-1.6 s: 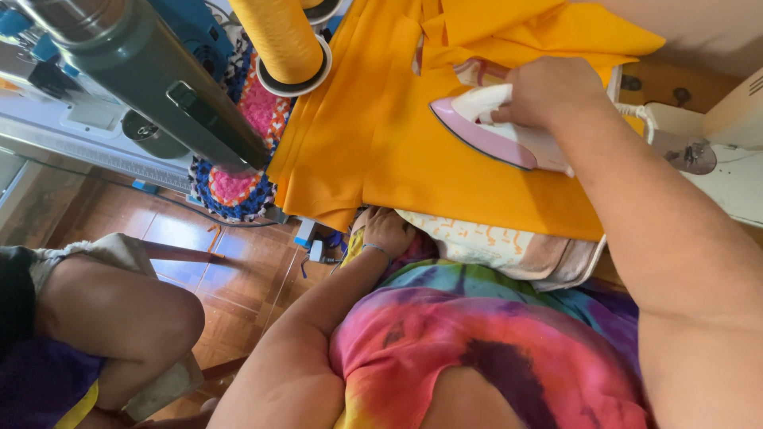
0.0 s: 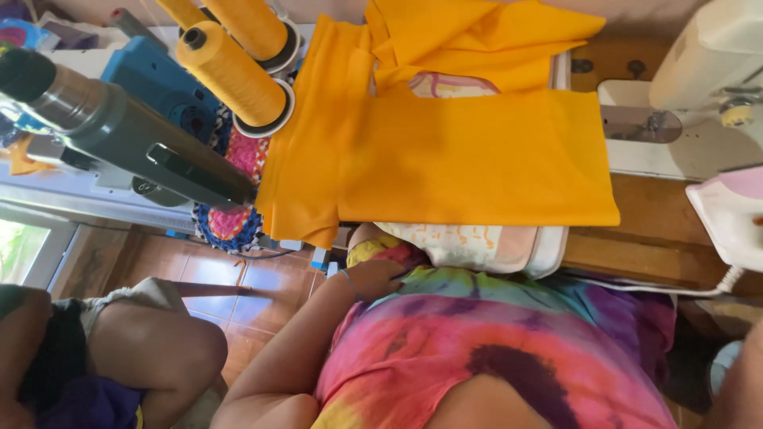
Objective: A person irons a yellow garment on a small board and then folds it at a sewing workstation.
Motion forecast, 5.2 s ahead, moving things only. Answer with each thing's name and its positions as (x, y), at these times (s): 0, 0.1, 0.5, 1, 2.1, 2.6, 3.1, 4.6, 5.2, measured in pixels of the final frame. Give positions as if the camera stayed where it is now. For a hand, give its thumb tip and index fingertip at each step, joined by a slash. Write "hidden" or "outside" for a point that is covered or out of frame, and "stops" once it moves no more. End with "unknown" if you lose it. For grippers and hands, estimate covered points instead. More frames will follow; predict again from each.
yellow sleeveless top: (477, 141) (477, 141) (476, 141) (490, 158) (468, 184) (469, 185) (473, 184) (474, 149) (480, 148)
left hand: (406, 283)/(401, 270) (410, 271)/(417, 269) (382, 108)/(374, 84) (397, 191)/(393, 192) (378, 258)/(376, 254) (379, 245)/(382, 237) (385, 239)/(392, 236) (395, 59)/(383, 46) (422, 67)/(419, 46)

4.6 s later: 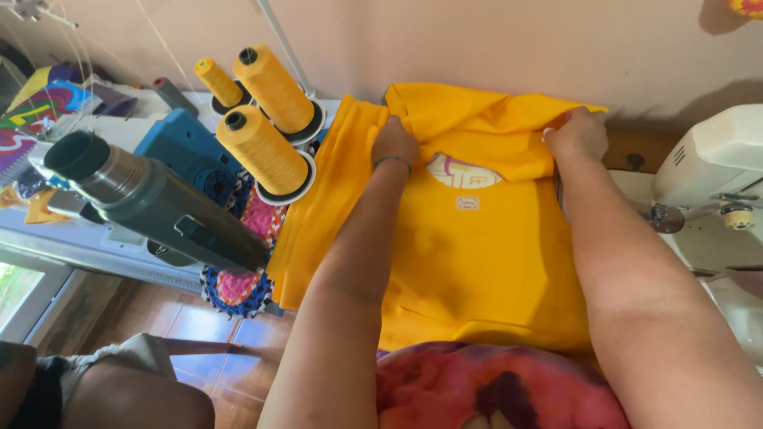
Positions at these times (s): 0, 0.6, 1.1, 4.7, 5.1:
yellow sleeveless top: (483, 220) (490, 222) (493, 273) (571, 395) (568, 344)
left hand: (411, 135)/(400, 123) (435, 144)/(433, 125) (328, 257)/(343, 266) outside/(234, 84) (351, 154)/(290, 140)
right hand: (549, 130)/(566, 120) (558, 93)/(555, 86) (658, 298)/(629, 275) unknown

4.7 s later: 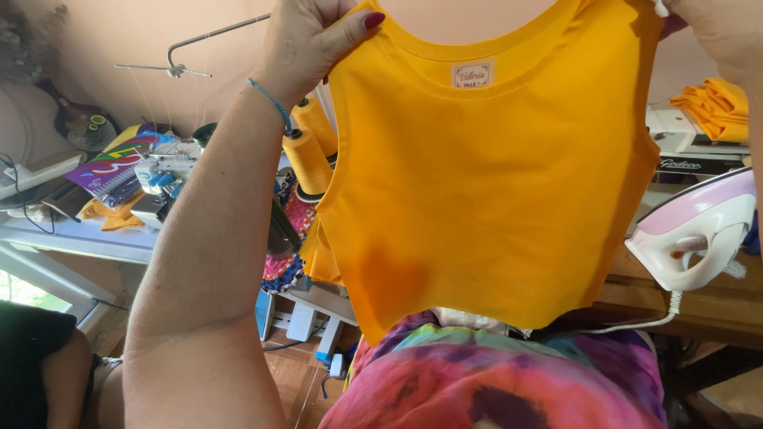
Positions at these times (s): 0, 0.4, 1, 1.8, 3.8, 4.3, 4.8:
yellow sleeveless top: (483, 185) (491, 193) (494, 223) (495, 213) hidden (367, 318) (461, 276)
left hand: (377, 15)/(358, 53) (390, 78)/(368, 78) (387, 128)/(388, 123) (407, 147)/(419, 153) (336, 306)/(339, 281) (331, 298)/(336, 280) (349, 265)/(346, 261)

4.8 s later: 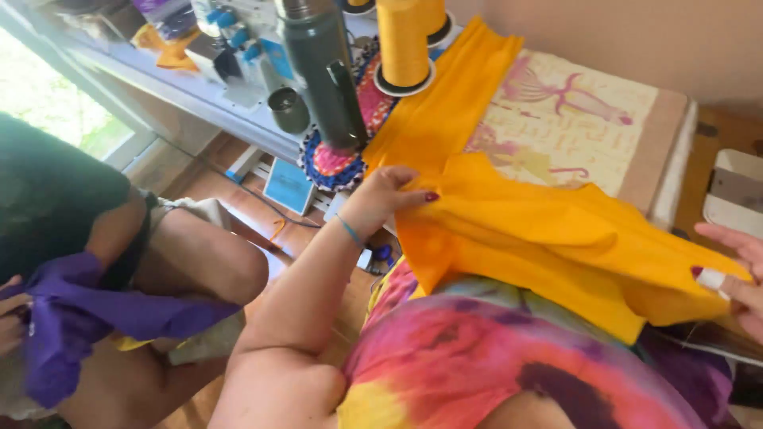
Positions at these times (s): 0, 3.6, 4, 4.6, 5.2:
yellow sleeveless top: (560, 244) (707, 98) (636, 109) (575, 197) (576, 199)
left hand: (434, 191)/(431, 183) outside (487, 66)/(502, 45) (440, 210)/(443, 186) (441, 202)/(435, 195)

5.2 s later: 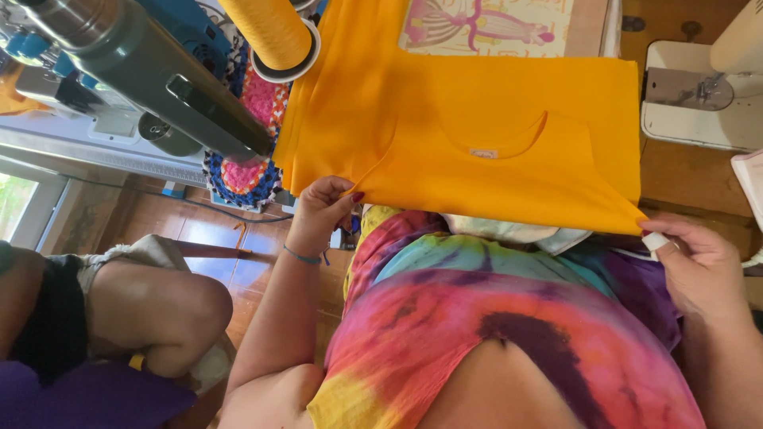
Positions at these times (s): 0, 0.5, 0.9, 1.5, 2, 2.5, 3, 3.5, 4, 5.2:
yellow sleeveless top: (495, 149) (501, 153) (502, 147) (501, 150) (505, 151) (502, 150) (499, 151) (499, 155) (498, 155) (526, 146)
left hand: (359, 196)/(350, 191) (366, 216)/(374, 198) (384, 220)/(387, 191) (379, 216)/(384, 219) (399, 206)/(387, 187) (390, 210)/(384, 206) (379, 215)/(389, 215) (380, 216)/(395, 201) (369, 222)/(395, 206) (371, 200)/(374, 195)
right hand: (650, 237)/(647, 223) (627, 254)/(619, 240) (607, 250)/(605, 222) (613, 251)/(609, 242) (606, 252)/(597, 244) (607, 251)/(600, 246) (601, 251)/(589, 232) (610, 253)/(603, 247) (604, 257)/(600, 242) (689, 238)/(680, 215)

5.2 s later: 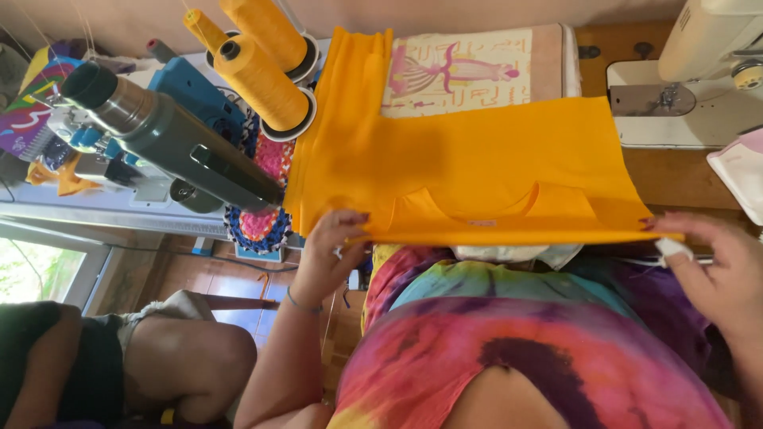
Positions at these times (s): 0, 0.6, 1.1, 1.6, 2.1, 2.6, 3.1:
yellow sleeveless top: (495, 176) (492, 144) (497, 144) (503, 137) (384, 113) (380, 135) (371, 128)
left hand: (363, 239)/(364, 234) (387, 114)/(378, 112) (408, 134)/(398, 103) (413, 129)/(406, 110) (328, 174)/(319, 163) (312, 175)/(308, 171) (309, 191)/(306, 166)
right hand: (670, 244)/(657, 223) (587, 88)/(579, 80) (565, 110)/(584, 86) (583, 80)/(593, 78) unknown

